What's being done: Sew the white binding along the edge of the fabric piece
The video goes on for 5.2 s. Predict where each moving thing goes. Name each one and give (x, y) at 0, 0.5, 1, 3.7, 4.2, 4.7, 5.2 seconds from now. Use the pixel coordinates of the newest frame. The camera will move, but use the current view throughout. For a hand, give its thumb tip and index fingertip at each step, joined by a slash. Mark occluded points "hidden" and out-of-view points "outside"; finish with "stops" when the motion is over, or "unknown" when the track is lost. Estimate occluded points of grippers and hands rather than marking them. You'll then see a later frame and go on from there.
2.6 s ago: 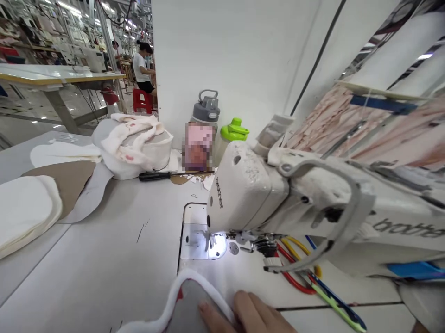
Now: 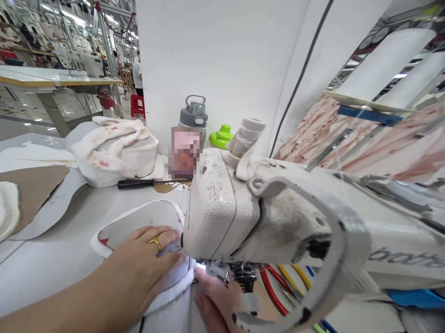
gray fabric piece with white binding: (143, 248) (136, 269) (132, 279) (131, 271) (132, 284) (146, 299) (152, 305)
right hand: (196, 293)/(190, 272) (202, 285)/(197, 286) (204, 282)/(194, 276) (205, 297)/(193, 279) (206, 289)/(194, 269) (206, 291)/(194, 282) (207, 311)/(201, 310)

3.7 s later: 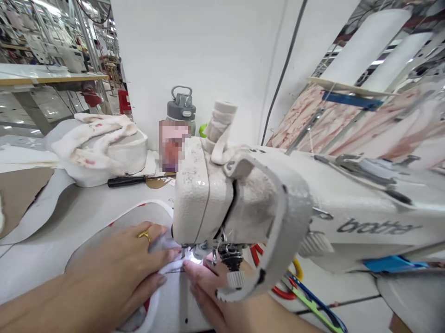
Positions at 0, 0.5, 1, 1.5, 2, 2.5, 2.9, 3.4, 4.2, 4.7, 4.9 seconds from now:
gray fabric piece with white binding: (125, 264) (126, 276) (142, 288) (149, 294) (153, 287) (153, 285) (153, 287) (155, 296) (156, 304) (158, 298) (158, 296)
right hand: (199, 281)/(187, 266) (199, 274)/(188, 257) (199, 275)/(189, 269) (202, 294)/(196, 294) (213, 273)/(204, 276) (215, 267)/(206, 271) (212, 267)/(204, 268) (214, 284)/(206, 290) (218, 295)/(203, 294) (213, 279)/(201, 283) (215, 274)/(198, 269)

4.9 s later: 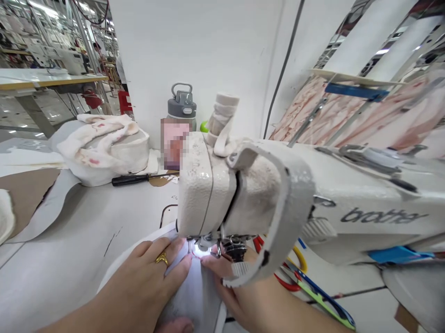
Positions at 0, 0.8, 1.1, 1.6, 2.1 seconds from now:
gray fabric piece with white binding: (164, 290) (160, 279) (158, 276) (157, 271) (156, 266)
left hand: (178, 314)/(188, 260) (178, 287)/(184, 289) (168, 292)/(181, 288) (165, 291)/(178, 287) (158, 297)/(182, 284)

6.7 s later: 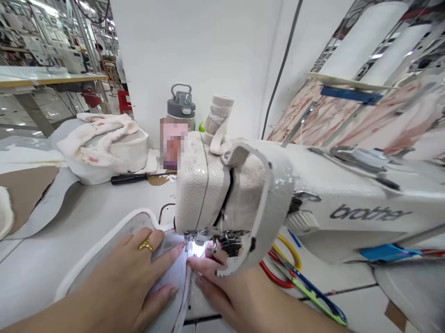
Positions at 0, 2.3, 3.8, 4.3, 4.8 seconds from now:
gray fabric piece with white binding: (129, 276) (134, 261) (132, 256) (128, 276) (144, 278)
left hand: (170, 284)/(181, 253) (163, 290)/(182, 275) unknown
right hand: (203, 277)/(190, 266) (199, 284)/(188, 274) (206, 265)/(193, 257) (203, 269)/(189, 257) (204, 266)/(192, 259)

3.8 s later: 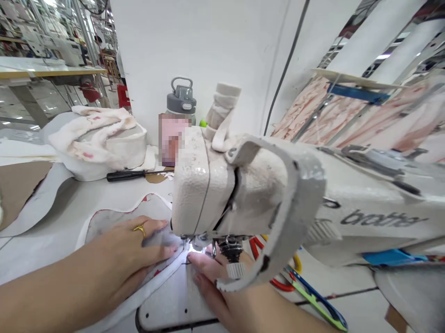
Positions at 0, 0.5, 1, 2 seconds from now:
gray fabric piece with white binding: (125, 257) (121, 278) (138, 280) (134, 287)
right hand: (203, 267)/(190, 258) (200, 272)/(186, 259) (201, 268)/(189, 260) (197, 280)/(184, 276)

